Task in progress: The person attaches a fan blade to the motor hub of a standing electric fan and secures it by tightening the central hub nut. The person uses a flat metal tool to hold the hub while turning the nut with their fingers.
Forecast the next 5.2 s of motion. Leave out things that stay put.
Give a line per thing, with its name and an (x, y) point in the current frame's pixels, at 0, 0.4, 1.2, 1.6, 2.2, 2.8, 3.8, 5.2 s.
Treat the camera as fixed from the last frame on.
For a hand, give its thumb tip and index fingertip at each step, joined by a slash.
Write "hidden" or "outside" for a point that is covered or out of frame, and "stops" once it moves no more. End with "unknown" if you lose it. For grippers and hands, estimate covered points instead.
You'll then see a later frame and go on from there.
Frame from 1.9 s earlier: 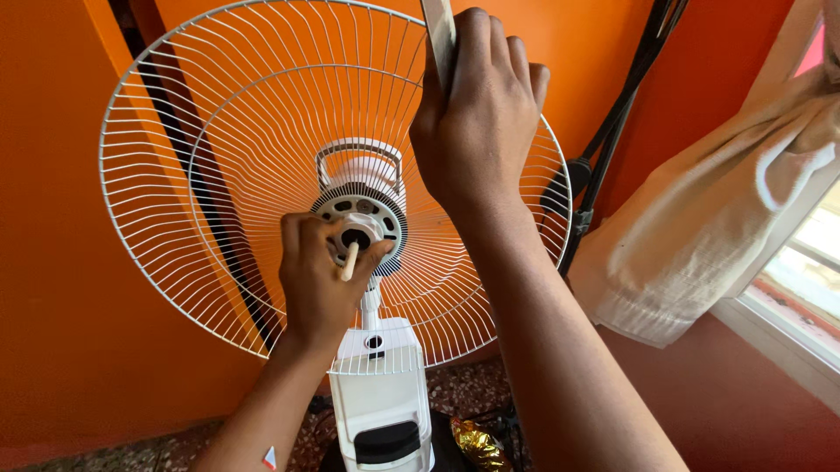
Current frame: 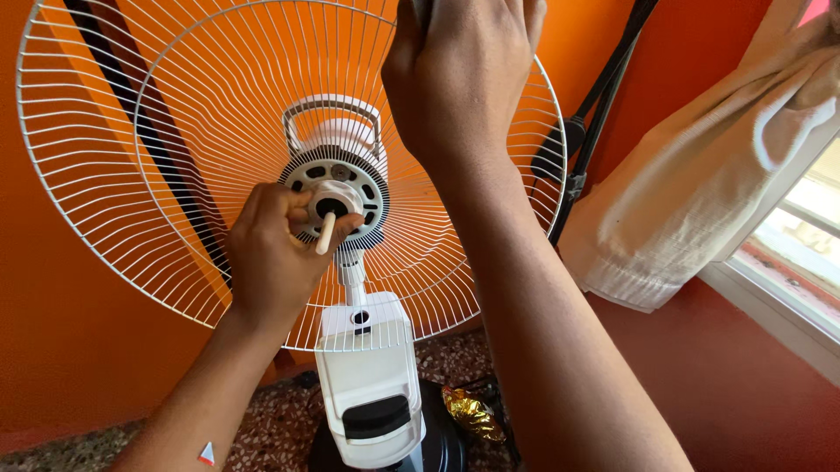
left hand: (363, 222)/(314, 209) (351, 229)/(307, 229) (333, 238)/(359, 195) (355, 237)/(342, 186) (325, 246)/(304, 236) (357, 227)/(356, 189) (348, 245)/(349, 199) (352, 231)/(329, 193)

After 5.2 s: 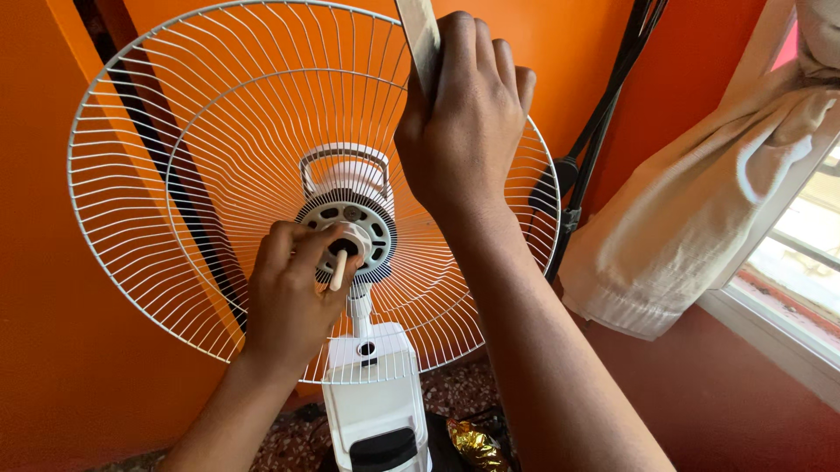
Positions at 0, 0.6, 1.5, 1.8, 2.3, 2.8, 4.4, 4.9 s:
steel kitchen knife: (421, 37) (421, 33) (422, 39) (426, 30) outside (402, 6) (394, 22) (400, 24)
left hand: (361, 266)/(340, 231) (361, 279)/(343, 240) (365, 266)/(360, 210) (371, 262)/(352, 211) (367, 264)/(355, 220) (355, 270)/(354, 226) unknown
right hand: (419, 69)/(440, 30) (418, 66)/(441, 37) (418, 66)/(439, 34) (423, 66)/(441, 46) (425, 66)/(445, 46) (423, 75)/(437, 31) (431, 82)/(443, 14) (434, 71)/(441, 18)

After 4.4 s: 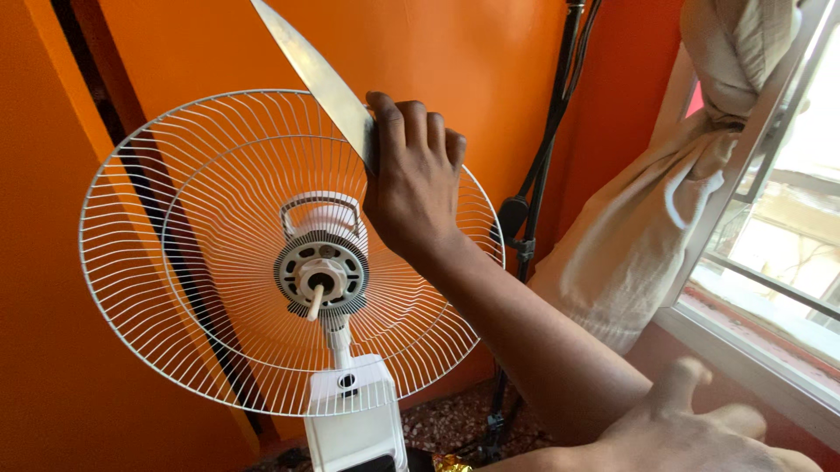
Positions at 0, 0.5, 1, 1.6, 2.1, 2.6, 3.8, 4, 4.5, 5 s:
steel kitchen knife: (341, 102) (345, 103) (348, 102) (357, 105) (362, 105) (361, 102) (359, 106) (361, 107) (360, 105) (357, 99)
right hand: (373, 142)/(377, 95) (374, 135)/(375, 98) (368, 142)/(373, 100) (364, 141)/(375, 104) (367, 139)/(379, 105) (367, 140)/(382, 109) (369, 143)/(380, 112) (369, 143)/(381, 111) (366, 143)/(382, 113) (360, 147)/(374, 103)

